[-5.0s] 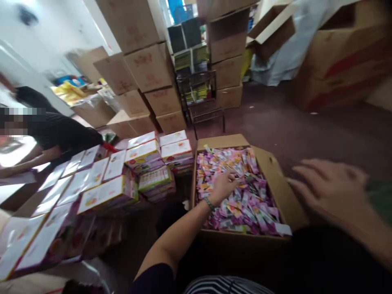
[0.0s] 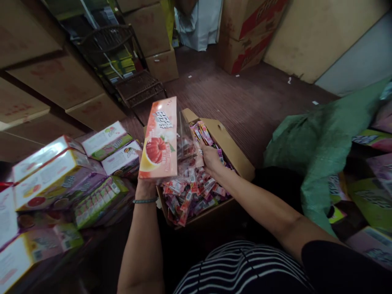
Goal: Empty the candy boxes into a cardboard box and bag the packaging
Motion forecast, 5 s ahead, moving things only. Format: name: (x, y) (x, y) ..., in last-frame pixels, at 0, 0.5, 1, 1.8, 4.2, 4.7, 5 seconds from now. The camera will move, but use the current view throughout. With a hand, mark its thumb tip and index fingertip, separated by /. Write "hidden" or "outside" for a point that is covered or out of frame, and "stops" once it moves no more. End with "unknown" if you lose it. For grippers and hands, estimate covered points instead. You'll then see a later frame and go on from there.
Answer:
peach grapefruit candy box: hidden hidden (142, 167) (78, 184) hidden hidden (222, 147)
small pink candy sachet: hidden hidden hidden (155, 190) (155, 190) (136, 174) hidden

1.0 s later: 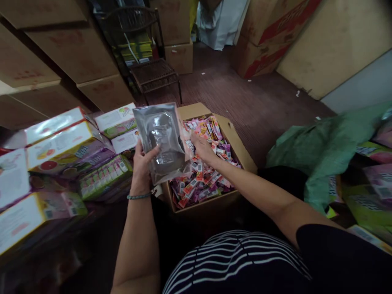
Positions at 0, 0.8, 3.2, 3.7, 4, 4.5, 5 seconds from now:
peach grapefruit candy box: (161, 142) (101, 146) hidden hidden (254, 125) outside outside
small pink candy sachet: hidden (157, 175) (157, 175) (143, 155) hidden hidden hidden
left hand: (159, 147)/(149, 137) (101, 155)/(102, 149) (160, 181)/(157, 184) (147, 158)/(145, 161) unknown
right hand: (191, 132)/(184, 138) (204, 190)/(197, 182) unknown

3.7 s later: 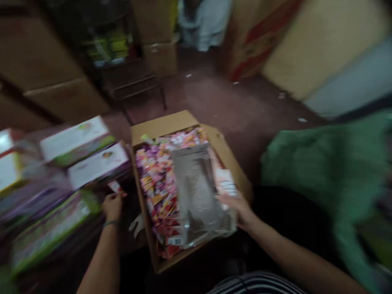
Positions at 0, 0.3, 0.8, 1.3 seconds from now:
peach grapefruit candy box: hidden (292, 205) outside outside

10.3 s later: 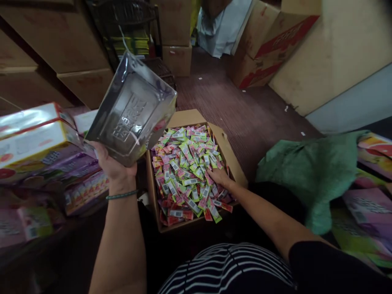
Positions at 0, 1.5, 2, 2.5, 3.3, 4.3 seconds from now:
green and pink candy box: (132, 110) hidden hidden outside (356, 197) hidden
right hand: (207, 171)/(206, 166) outside unknown

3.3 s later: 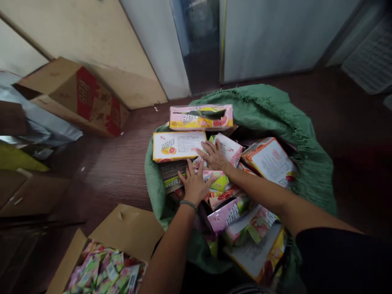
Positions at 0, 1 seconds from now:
left hand: (214, 177)/(200, 161) outside
right hand: (198, 165)/(195, 152) outside

